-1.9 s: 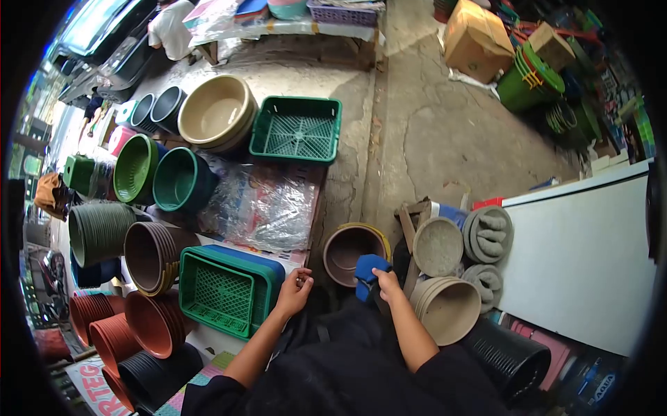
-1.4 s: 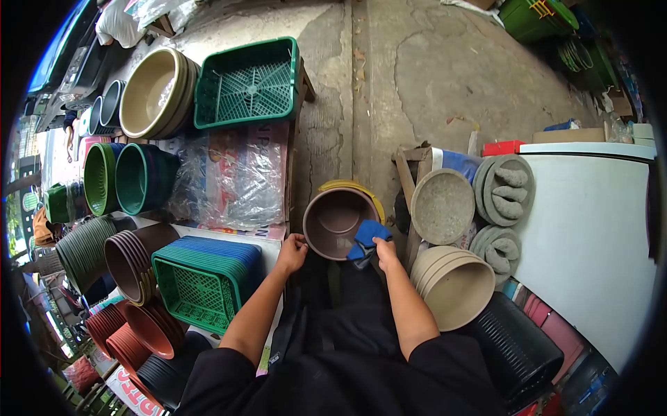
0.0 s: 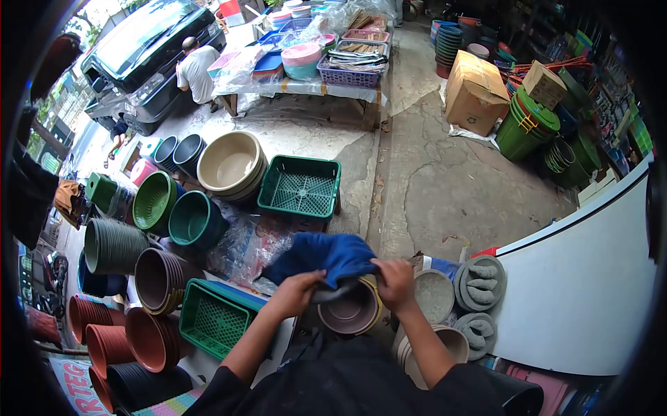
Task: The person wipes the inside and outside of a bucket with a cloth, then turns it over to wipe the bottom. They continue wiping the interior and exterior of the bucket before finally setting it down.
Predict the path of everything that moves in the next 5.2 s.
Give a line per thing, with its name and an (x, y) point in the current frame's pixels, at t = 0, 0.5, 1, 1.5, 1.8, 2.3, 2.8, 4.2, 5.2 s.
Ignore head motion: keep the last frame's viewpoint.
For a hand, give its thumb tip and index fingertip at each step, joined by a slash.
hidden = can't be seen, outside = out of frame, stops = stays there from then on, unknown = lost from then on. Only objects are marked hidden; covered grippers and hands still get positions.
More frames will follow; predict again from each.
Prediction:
blue and black cloth: (325, 260) (336, 303) (334, 307) (316, 310) (309, 302) (304, 310) (304, 314) (366, 288) (275, 312)
left hand: (313, 283)/(320, 279) (315, 296)/(325, 294) (323, 313)/(336, 302) (297, 296)/(316, 282) (296, 292)/(316, 278) (300, 297)/(307, 279) (300, 305)/(301, 289) (325, 297)/(324, 283) (289, 291)/(301, 278)
right hand: (381, 271)/(373, 260) (365, 306)/(364, 294) (337, 322)/(335, 313) (316, 318)/(321, 307) (308, 302)/(311, 292) (294, 294)/(300, 286) (311, 308)/(303, 286) (397, 269)/(405, 264) (274, 292)/(275, 288)

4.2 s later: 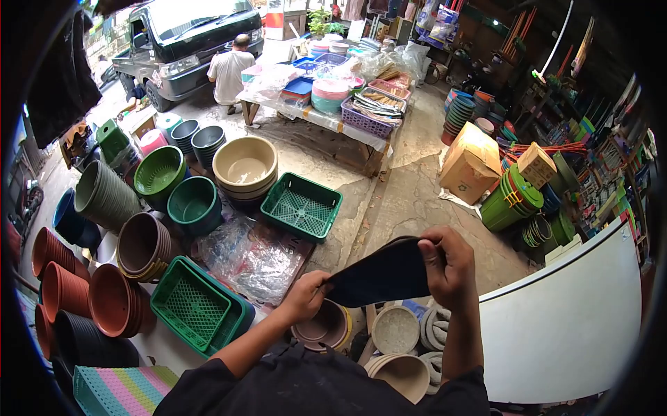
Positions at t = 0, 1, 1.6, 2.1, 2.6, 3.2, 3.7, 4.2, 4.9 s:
blue and black cloth: (380, 274) (286, 291) (282, 300) (298, 306) (327, 324) (331, 341) (328, 342) (331, 340) (331, 286)
brown bucket with yellow handle: (322, 324) (322, 324) (322, 324) (322, 324) (322, 324) (321, 321) (319, 323) (321, 321) (299, 295)
left hand: (330, 289)/(332, 277) (296, 280)/(309, 271) (304, 281)/(321, 267) (281, 282)/(311, 280) (313, 310)/(316, 310) (297, 317)/(295, 309) (296, 313)/(293, 311) (300, 312)/(295, 308) (274, 267)/(269, 260)
right hand: (422, 243)/(425, 242) (307, 263)/(306, 262) (308, 271)/(315, 263) (324, 284)/(328, 285) (339, 321)/(332, 321) (337, 336)/(339, 342) (334, 343)/(332, 348) (337, 342)/(334, 346) (344, 286)/(340, 283)

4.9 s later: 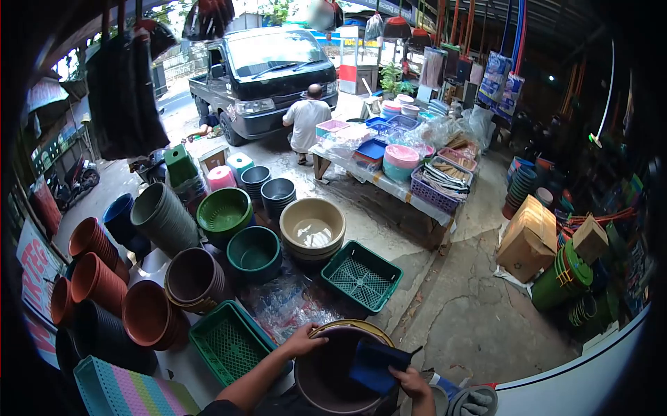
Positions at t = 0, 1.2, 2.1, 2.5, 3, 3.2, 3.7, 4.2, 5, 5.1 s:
blue and black cloth: (377, 365) hidden hidden hidden hidden hidden hidden (341, 339) (288, 348) (311, 339)
brown bucket with yellow handle: (345, 369) (340, 347) (313, 344) (313, 335) (333, 348) (332, 342) (328, 343) (318, 351) (318, 351) (321, 357)
left hand: (327, 339)/(323, 331) (300, 349)/(300, 335) (273, 342)/(278, 326) (272, 330)/(279, 314) (287, 346)/(294, 328) (291, 345)/(292, 333) (289, 329)/(292, 335) (288, 327)/(291, 332) (275, 338)/(282, 345) (277, 344)/(283, 351)
right hand: (390, 368)/(386, 363) (323, 327)/(325, 327) (330, 358)/(331, 356) (325, 356)/(330, 355) (328, 320)/(321, 314) (372, 326)/(363, 314) (316, 356)/(324, 359) (348, 342)/(342, 330) (286, 345)/(276, 347) (315, 337)/(305, 337)

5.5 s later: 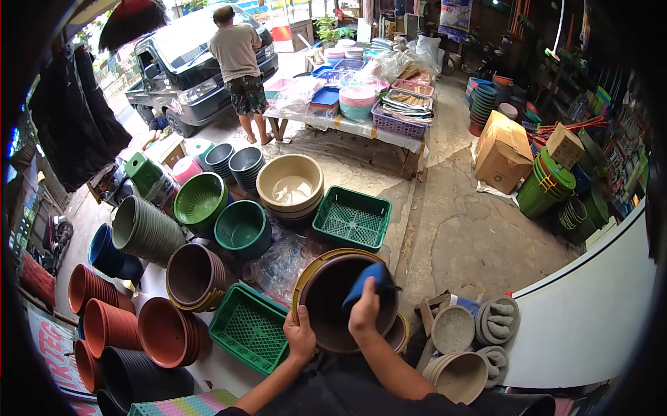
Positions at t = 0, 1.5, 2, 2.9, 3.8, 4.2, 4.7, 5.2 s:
blue and black cloth: (368, 284) (342, 323) (373, 319) (404, 307) (389, 313) (398, 292) (407, 267) (418, 287)
brown bucket with yellow handle: (347, 302) (337, 287) (364, 310) (428, 314) (393, 274) (406, 283) (409, 317) (384, 284)
left hand: (302, 307)/(307, 320) (288, 289)/(302, 289) (346, 336)/(346, 316) (384, 313)/(391, 311) (352, 284)/(363, 285) (352, 291)/(365, 287) (378, 309)/(377, 302) (340, 292)/(349, 289)
right hand: (369, 280)/(357, 277) (360, 333)/(350, 321) (395, 325)/(381, 320) (395, 337)/(396, 298) (379, 341)/(383, 310) (425, 301)/(420, 290) (405, 277)/(402, 279) (396, 306)/(415, 282)

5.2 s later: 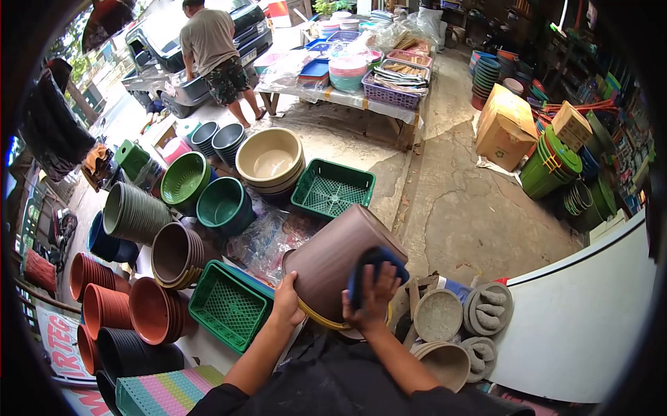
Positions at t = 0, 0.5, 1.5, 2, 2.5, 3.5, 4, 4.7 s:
blue and black cloth: (375, 272) (417, 254) (401, 257) (402, 284) (375, 282) (230, 227) (160, 220) (186, 236)
brown bucket with yellow handle: (344, 265) (360, 287) (344, 278) (327, 263) (328, 256) (202, 252) (149, 245) (173, 250)
left hand: (294, 272)/(307, 269) (306, 271)/(315, 269) (294, 272)/(303, 268) (274, 268)/(282, 261) (302, 279)/(295, 263) (181, 308)/(171, 302) (124, 289)/(126, 287) (150, 277)/(153, 278)
right hand: (350, 292)/(370, 267) (420, 247)/(403, 254) (398, 264)/(396, 251) (418, 281)/(400, 275) (359, 287)/(370, 276) (216, 243)/(222, 228) (153, 235)/(158, 224) (179, 244)/(185, 239)

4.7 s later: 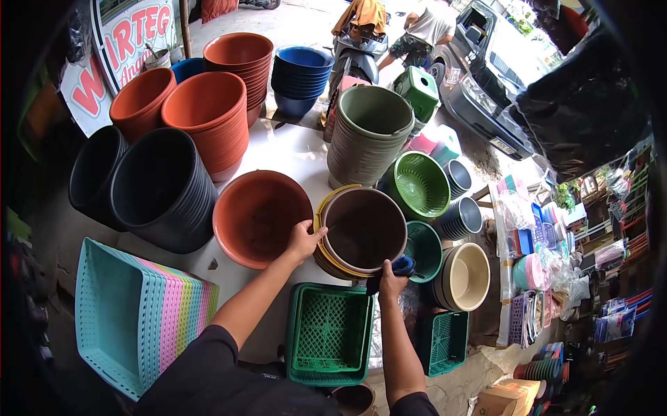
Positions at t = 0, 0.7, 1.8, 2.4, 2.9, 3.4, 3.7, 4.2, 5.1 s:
blue and black cloth: (400, 267) (393, 273) hidden outside outside outside outside outside hidden
brown bucket with yellow handle: (352, 398) (352, 398) (352, 398) (351, 400) (352, 401) (357, 407) outside (426, 415) (435, 400)
left hand: (326, 229)/(324, 228) (328, 240)/(318, 224) outside (361, 386)/(367, 380) (361, 385)/(363, 382) (367, 392)/(367, 389) (382, 408)/(392, 404) (411, 413)/(424, 403) (411, 399)/(426, 389)
right hand: (388, 260)/(394, 262) (385, 273)/(396, 273) outside outside outside/(336, 414) outside outside outside (393, 380)/(391, 377)

